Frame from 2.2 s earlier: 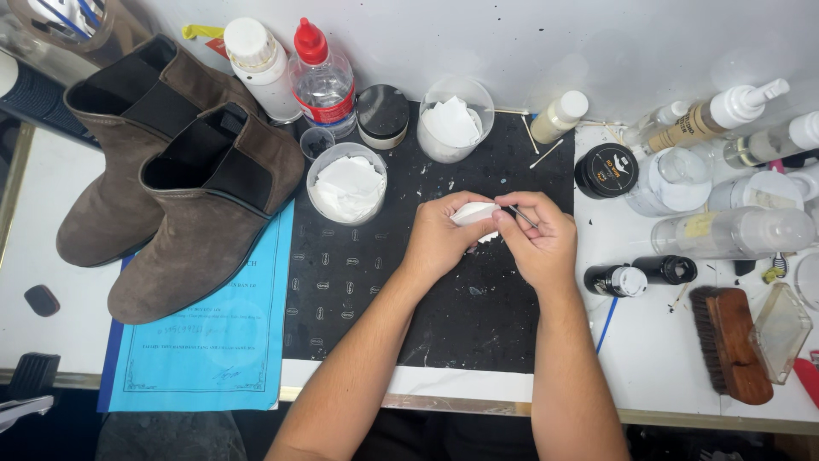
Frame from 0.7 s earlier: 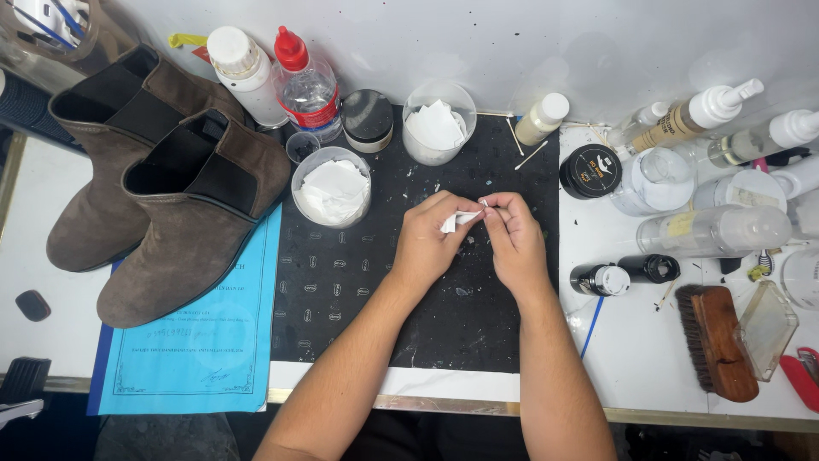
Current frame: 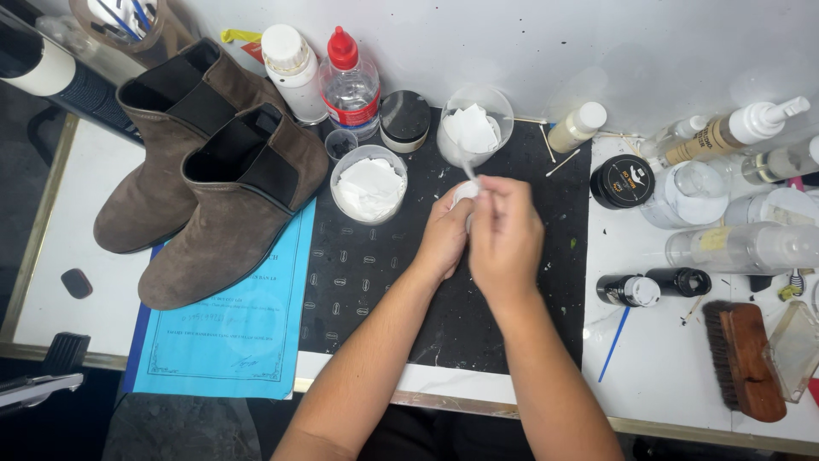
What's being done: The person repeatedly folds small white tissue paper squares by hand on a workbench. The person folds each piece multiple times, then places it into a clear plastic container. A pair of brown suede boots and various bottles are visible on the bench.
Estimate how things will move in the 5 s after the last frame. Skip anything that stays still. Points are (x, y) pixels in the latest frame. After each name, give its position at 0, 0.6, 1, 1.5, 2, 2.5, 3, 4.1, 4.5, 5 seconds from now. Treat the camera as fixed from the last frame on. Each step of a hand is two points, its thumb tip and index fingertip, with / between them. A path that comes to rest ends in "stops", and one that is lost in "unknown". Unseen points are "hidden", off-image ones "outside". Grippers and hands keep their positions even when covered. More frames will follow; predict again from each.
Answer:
stack of white tissue squares: (465, 193) (498, 205) (494, 209) (504, 214) (491, 212) (495, 221) (497, 225) (496, 205) (494, 215) (495, 213)
small metal tweezers: (539, 214) (547, 212) (540, 230) (546, 230) (535, 223) (530, 220) hidden (532, 219) (524, 219) (533, 219)
white tissue square: (467, 168) (373, 182) (373, 182) (373, 182) (373, 182) (373, 182) (373, 182) hidden hidden hidden
left hand: (478, 190)/(495, 182) (508, 212)/(507, 200) (492, 192)/(505, 195) (483, 186)/(501, 186) (511, 212)/(505, 204) (516, 221)/(516, 209) (511, 220)/(515, 207) (499, 199)/(497, 190) (502, 199)/(516, 194) (510, 213)/(503, 200)
right hand: (484, 199)/(486, 187) (534, 209)/(541, 196) (521, 225)/(522, 222) (527, 224)/(531, 225) (537, 226)/(529, 205) (526, 223)/(521, 217) (520, 214)/(512, 210) (534, 219)/(533, 207) (522, 221)/(517, 216) (527, 220)/(523, 214)

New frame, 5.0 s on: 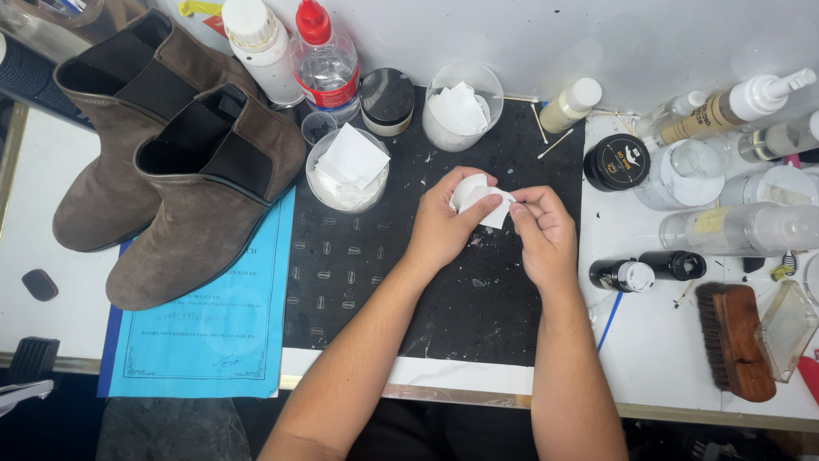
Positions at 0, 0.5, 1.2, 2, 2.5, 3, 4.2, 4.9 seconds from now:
stack of white tissue squares: (481, 200) (483, 209) (454, 185) (468, 188) (469, 195) (479, 205) (478, 217) (481, 183)
small metal tweezers: (521, 205) hidden hidden (506, 190) (521, 207) (524, 198) hidden hidden
white tissue square: hidden hidden (440, 159) (344, 164) stops
left hand: (496, 200)/(489, 185) (497, 207)/(499, 196) (462, 177)/(482, 172) (482, 186)/(479, 172) (495, 195)/(490, 179) (499, 203)/(500, 188) (493, 215)/(500, 198) (464, 179)/(476, 175)
right hand: (514, 206)/(511, 200) (512, 205)/(508, 199) (466, 190)/(468, 176) (506, 197)/(506, 179) (503, 200)/(506, 196) (516, 199)/(517, 195) (506, 199)/(498, 196) (407, 190)/(407, 174)

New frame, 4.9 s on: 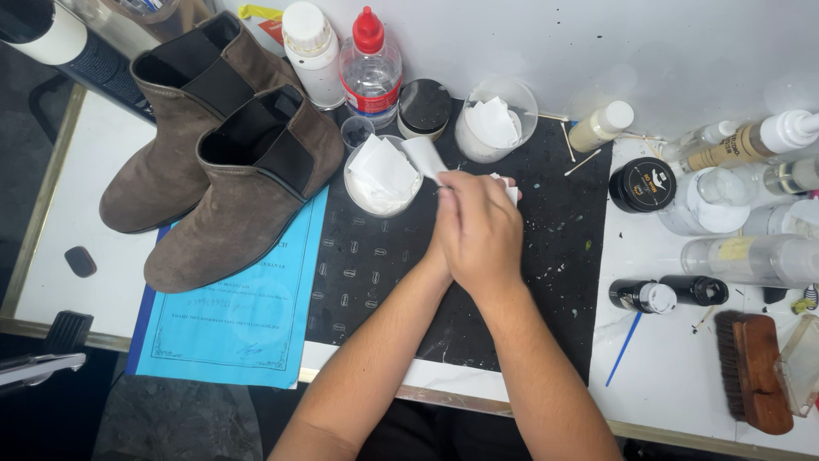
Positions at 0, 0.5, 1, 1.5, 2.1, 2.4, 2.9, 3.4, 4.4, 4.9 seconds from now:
stack of white tissue squares: (511, 193) (483, 201) (495, 206) (496, 209) (497, 213) (480, 193) (496, 204) (486, 202) (507, 213) (506, 213)
small metal tweezers: hidden (518, 201) (533, 211) (531, 213) hidden hidden hidden (517, 219) (543, 221) (542, 220)
white tissue square: (424, 158) (382, 168) (382, 168) (382, 168) (382, 168) (382, 168) hidden hidden hidden hidden
white tissue square: hidden hidden hidden hidden hidden (519, 178) (385, 170) stops
left hand: (495, 189)/(506, 186) (503, 188)/(499, 183) (514, 196)/(510, 189) (519, 201)/(516, 195) (522, 208)/(522, 200) (486, 178)/(497, 176) (509, 194)/(506, 181) (504, 188)/(498, 178) (522, 210)/(503, 210) (528, 215)/(507, 213)
right hand: (444, 194)/(446, 179) (511, 209)/(515, 182) (527, 213)/(520, 209) (524, 217)/(519, 210) (532, 210)/(521, 206) (544, 198)/(542, 187) (406, 210)/(397, 182) (515, 224)/(515, 209) (543, 224)/(539, 209) (540, 223)/(535, 214)

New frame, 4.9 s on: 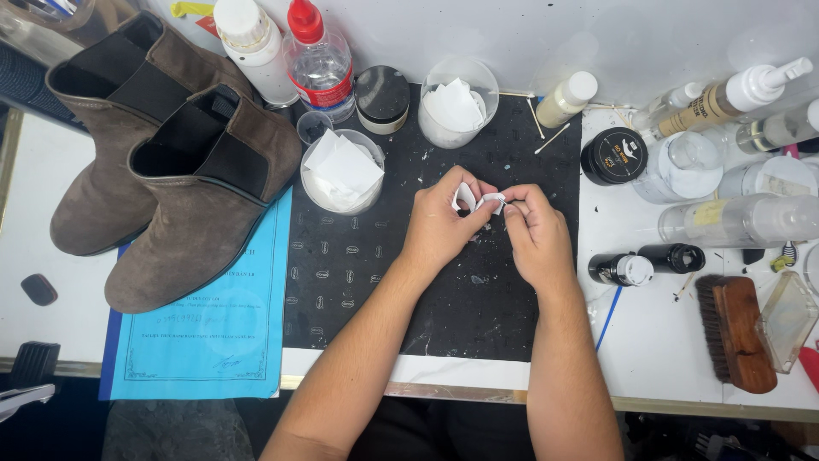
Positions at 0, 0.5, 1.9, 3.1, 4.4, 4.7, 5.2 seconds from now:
stack of white tissue squares: (473, 200) (467, 212) (448, 180) (474, 194) (476, 211) (464, 184) (459, 173)
white tissue square: hidden hidden hidden hidden hidden (488, 183) (352, 173)
left hand: (495, 200)/(474, 199) (492, 201)/(469, 207) (485, 197)/(463, 174) (493, 194)/(490, 178) (491, 203)/(489, 195) (481, 179)/(473, 173) (459, 173)/(469, 162)
right hand: (509, 206)/(504, 198) (502, 201)/(492, 197) (332, 218)/(351, 182) (514, 202)/(512, 193) (507, 200)/(496, 196) (509, 190)/(507, 184) (380, 201)/(374, 176)

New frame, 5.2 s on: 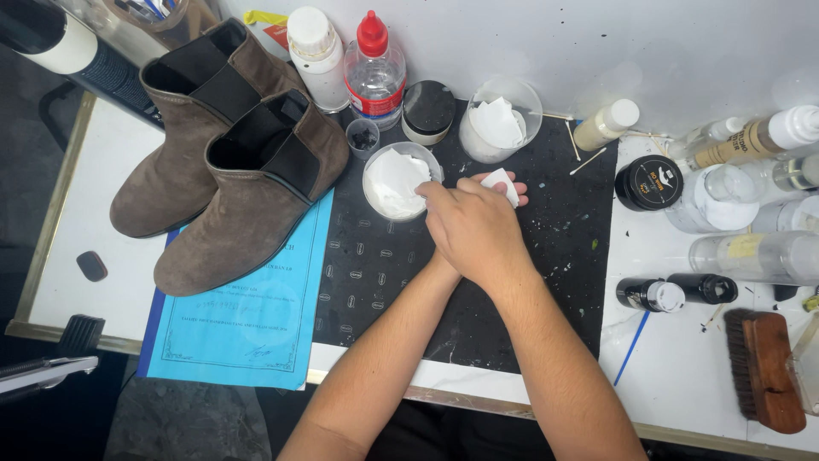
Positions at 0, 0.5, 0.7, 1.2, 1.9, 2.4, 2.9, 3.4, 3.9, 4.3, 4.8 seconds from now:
stack of white tissue squares: (500, 187) (510, 203) (517, 208) (515, 213) (512, 214) (515, 212) (518, 222) (519, 233) (495, 188) (487, 200) (515, 209)
left hand: (502, 187)/(511, 177) (530, 204)/(529, 191) (539, 214)/(533, 201) (537, 212)/(534, 201) (537, 217)/(531, 208) (538, 215)/(531, 202) (539, 223)/(539, 209) (538, 231)/(541, 209) (493, 180)/(509, 175) (522, 196)/(518, 184) (540, 218)/(533, 201)
right hand: (427, 208)/(423, 183) (543, 219)/(549, 199) (543, 224)/(552, 210) (545, 221)/(547, 216) (544, 222)/(540, 214) (544, 221)/(539, 210) (546, 219)/(542, 217) (553, 219)/(551, 219) (443, 205)/(444, 187) (490, 215)/(487, 178) (547, 220)/(541, 206)

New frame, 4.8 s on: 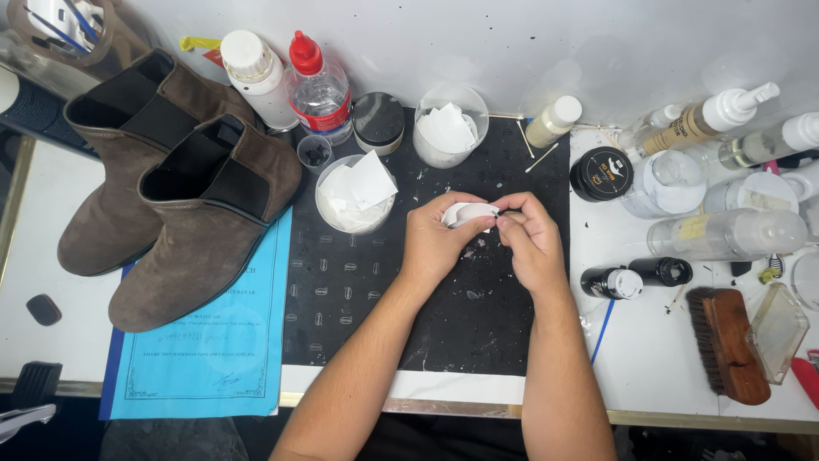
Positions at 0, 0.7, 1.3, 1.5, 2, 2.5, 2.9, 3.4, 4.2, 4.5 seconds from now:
stack of white tissue squares: (468, 214) (465, 219) (479, 229) (474, 222) (463, 191) (460, 197) (456, 210) (465, 214) (472, 216) (474, 217)
small metal tweezers: (504, 214) hidden hidden hidden hidden (375, 215) (434, 218) (500, 222) (507, 216) (514, 213)
white tissue square: hidden hidden hidden hidden (415, 179) (357, 190) stops
left hand: (491, 221)/(484, 204) (481, 215)/(482, 203) (474, 230)/(489, 207) (482, 221)/(487, 195) (467, 193)/(474, 179) (459, 193)/(473, 176) (471, 202)/(474, 179) (490, 214)/(483, 200) (490, 214)/(490, 203) (493, 214)/(493, 206)
right hand: (502, 221)/(495, 208) (496, 213)/(489, 206) (503, 210)/(496, 209) (510, 208)/(505, 206) (431, 224)/(430, 211) (380, 220)/(372, 186) (471, 211)/(465, 193) (506, 225)/(501, 205) stops

